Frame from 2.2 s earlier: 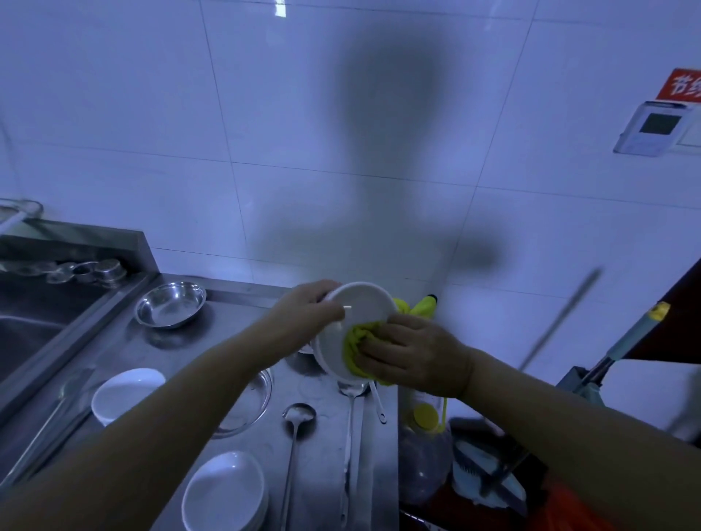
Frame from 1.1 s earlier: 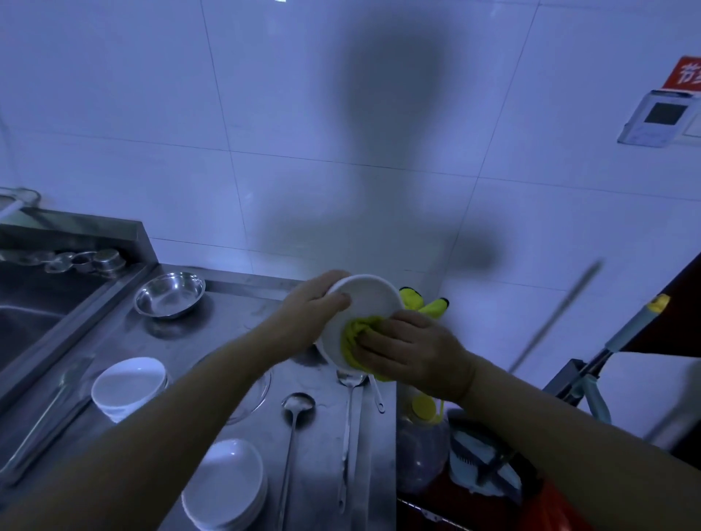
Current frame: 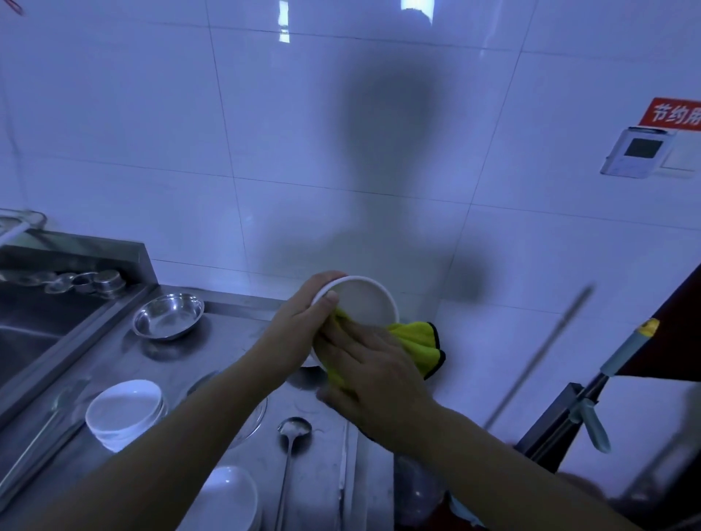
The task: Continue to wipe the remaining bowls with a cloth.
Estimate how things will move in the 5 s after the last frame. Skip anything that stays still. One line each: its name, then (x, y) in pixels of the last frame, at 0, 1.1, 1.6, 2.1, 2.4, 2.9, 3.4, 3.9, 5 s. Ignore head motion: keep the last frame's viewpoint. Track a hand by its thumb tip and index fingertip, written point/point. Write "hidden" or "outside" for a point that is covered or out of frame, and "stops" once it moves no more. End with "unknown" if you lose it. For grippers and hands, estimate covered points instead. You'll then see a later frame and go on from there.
white ceramic bowl: (355, 317) (358, 339) (362, 348) (366, 346) (378, 323) (360, 305) (351, 323) (316, 305) (319, 322)
yellow cloth with black trim: (403, 348) (376, 365) (413, 348) (375, 308) (408, 352) (386, 314) (388, 330) (339, 309) (332, 304)
left hand: (335, 293)/(352, 278) (334, 328)/(338, 286) (334, 362)/(335, 363) (368, 334)/(381, 329) (370, 330)/(379, 318) (339, 311)/(355, 298) (331, 325)/(347, 317) (304, 310)/(314, 304) (305, 310)/(319, 307)
right hand: (318, 381)/(313, 329) (375, 361)/(372, 368) (398, 342)/(398, 304) (365, 321)/(360, 301) (404, 277)/(386, 273) (387, 309)/(379, 287) (389, 294)/(378, 277) (327, 326)/(319, 301) (325, 282)/(310, 277)

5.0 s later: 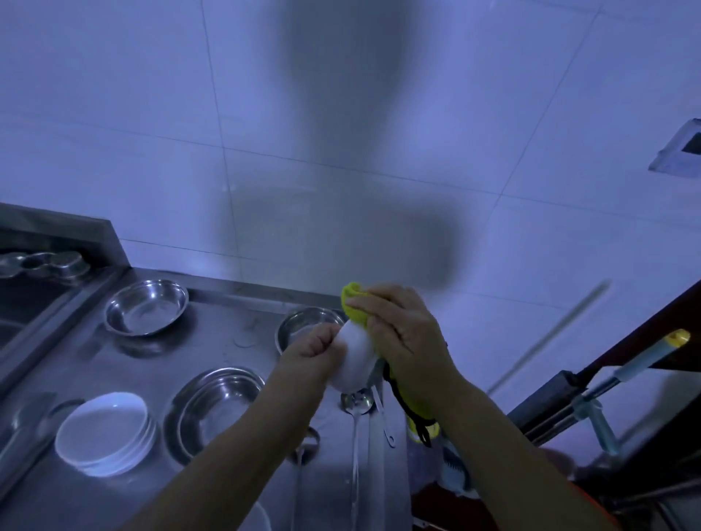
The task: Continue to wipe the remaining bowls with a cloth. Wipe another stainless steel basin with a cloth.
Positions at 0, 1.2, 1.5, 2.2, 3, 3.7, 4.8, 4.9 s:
white ceramic bowl: (356, 355) (365, 384) (311, 367) outside outside hidden hidden hidden
yellow cloth with black trim: (378, 339) (408, 367) (360, 398) (355, 474) (369, 420) (411, 386) (407, 307) (417, 324)
stainless steel basin: (307, 332) (307, 332) (307, 332) (307, 332) (307, 332) (321, 318) (381, 250) (388, 251)
left hand: (341, 342)/(360, 341) (341, 391)/(351, 380) (299, 400)/(297, 383) outside (278, 394)/(271, 382) (308, 347)/(302, 354) (324, 283)/(328, 266) (328, 279)/(337, 270)
right hand: (370, 312)/(348, 302) (385, 395)/(390, 390) (307, 440)/(307, 405) (318, 445)/(318, 434) (345, 389)/(345, 377) (396, 358)/(397, 348) (366, 299)/(350, 284) (351, 335)/(336, 283)

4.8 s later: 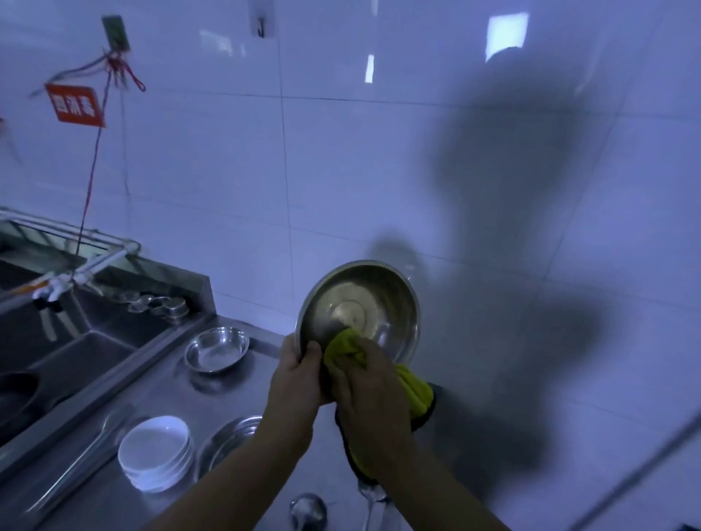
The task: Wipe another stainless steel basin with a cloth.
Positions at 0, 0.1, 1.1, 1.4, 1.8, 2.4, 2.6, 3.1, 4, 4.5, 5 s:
yellow cloth with black trim: (383, 378) (382, 394) (436, 380) (409, 398) (420, 378) (425, 389) (401, 394) (413, 421) (433, 399) (432, 388) (432, 342)
stainless steel basin: (358, 320) (360, 321) (382, 330) (378, 328) (373, 319) (371, 337) (360, 327) (352, 376) (363, 373) (389, 386) (390, 425)
left hand: (312, 344)/(320, 329) (316, 341)/(328, 334) (324, 335)/(350, 316) (339, 360)/(345, 324) (329, 349)/(340, 310) (324, 349)/(340, 324) (328, 359)/(341, 340) (303, 361)/(322, 354) (308, 339)/(331, 323) (346, 351)/(363, 335) (345, 390)/(371, 373)
right hand: (340, 363)/(336, 348) (316, 392)/(314, 344) (389, 370)/(380, 366) (351, 386)/(344, 365) (369, 369)/(363, 361) (379, 383)/(371, 377) (346, 383)/(340, 367) (378, 398)/(394, 376) (365, 402)/(347, 383) (351, 373)/(341, 351) (374, 362)/(369, 363)

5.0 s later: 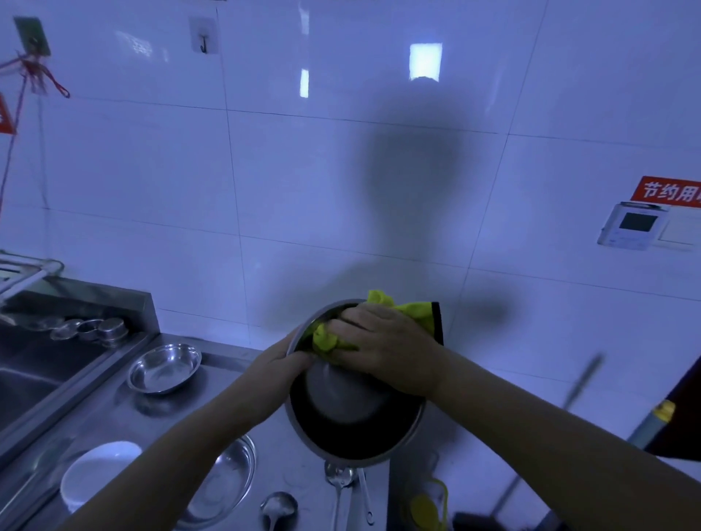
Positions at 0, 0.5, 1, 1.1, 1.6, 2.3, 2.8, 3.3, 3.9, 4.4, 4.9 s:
yellow cloth with black trim: (383, 315) (369, 373) (384, 354) (372, 357) (391, 346) (398, 348) (370, 331) (345, 353) (368, 313) (370, 315) (382, 300)
stainless steel basin: (356, 383) (339, 326) (348, 316) (341, 311) (338, 321) (344, 330) (323, 341) (348, 314) (339, 326) (335, 330) (328, 306)
left hand: (315, 363)/(337, 346) (294, 319)/(311, 300) (320, 343)/(319, 313) (325, 349)/(323, 331) (308, 351)/(310, 316) (303, 355)/(269, 288) (306, 370)/(317, 373) (307, 310)/(336, 326) (289, 315)/(315, 316) (286, 306)/(310, 313) (278, 304)/(309, 298)
right hand: (338, 337)/(333, 340) (313, 386)/(318, 346) (338, 361)/(328, 348) (317, 364)/(313, 348) (348, 361)/(336, 357) (367, 366)/(355, 373) (371, 347)/(355, 329) (307, 373)/(301, 348) (360, 274)/(347, 252) (360, 278)/(351, 261) (374, 277)/(387, 239)

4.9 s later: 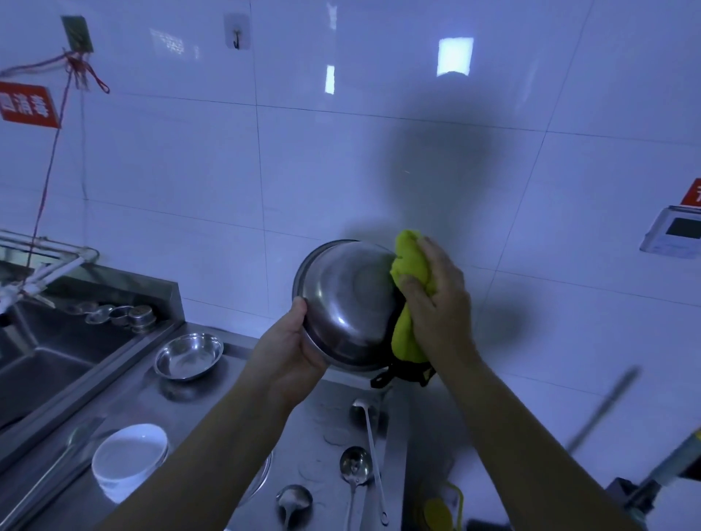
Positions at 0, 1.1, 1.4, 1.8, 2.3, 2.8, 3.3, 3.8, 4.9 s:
yellow cloth with black trim: (409, 301) (372, 331) (374, 320) (384, 327) (389, 328) (434, 339) (378, 355) outside outside
stainless steel basin: (353, 305) (337, 311) (341, 301) (345, 300) (349, 301) (362, 325) (357, 390) (257, 440) outside
left hand: (303, 301)/(333, 297) (298, 296)/(321, 295) (324, 305)/(344, 297) (315, 302)/(334, 298) (308, 313)/(328, 304) (322, 329)/(341, 320) (344, 370)/(358, 367) (236, 450)/(249, 449) outside
right hand: (402, 277)/(416, 239) (379, 337)/(356, 311) (375, 316)/(361, 286) (392, 334)/(362, 325) (396, 335)/(373, 326) (430, 320)/(423, 295) (385, 345)/(355, 336) (341, 511)/(330, 497) (87, 487)/(72, 461)

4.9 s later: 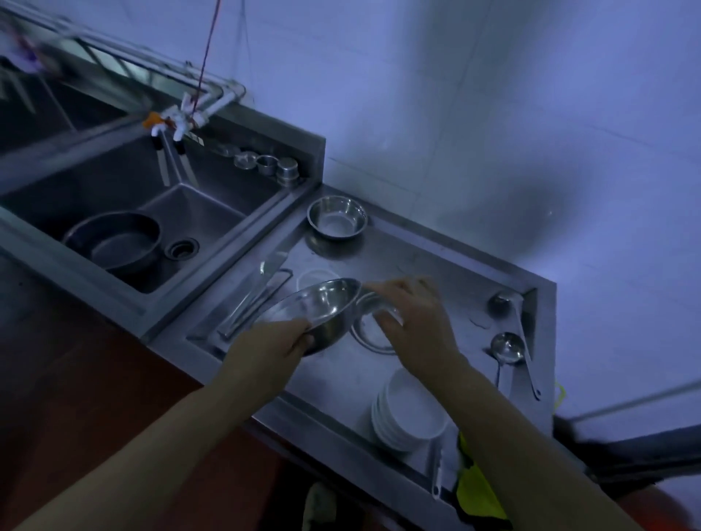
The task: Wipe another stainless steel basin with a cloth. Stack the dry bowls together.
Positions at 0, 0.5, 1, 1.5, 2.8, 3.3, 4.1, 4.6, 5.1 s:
stainless steel basin: (309, 316) (314, 226) (327, 201) (331, 213) stops
stack of small white bowls: (317, 280) (317, 280) (317, 280) (317, 280) (321, 293) (336, 222) (335, 208) stops
left hand: (307, 328)/(301, 345) (303, 252)/(299, 251) (295, 230)/(307, 221) (318, 237)/(314, 231) (303, 278)/(313, 271) (315, 208)/(324, 207) (321, 197)/(322, 203) (318, 213)/(325, 207) (368, 336)/(383, 329)
right hand: (381, 311)/(368, 287) (350, 239)/(345, 230) (350, 226)/(349, 217) (355, 240)/(350, 231) (337, 296)/(332, 304) (355, 228)/(347, 237) (352, 203)/(346, 216) (365, 214)/(361, 222) (439, 364)/(433, 360)

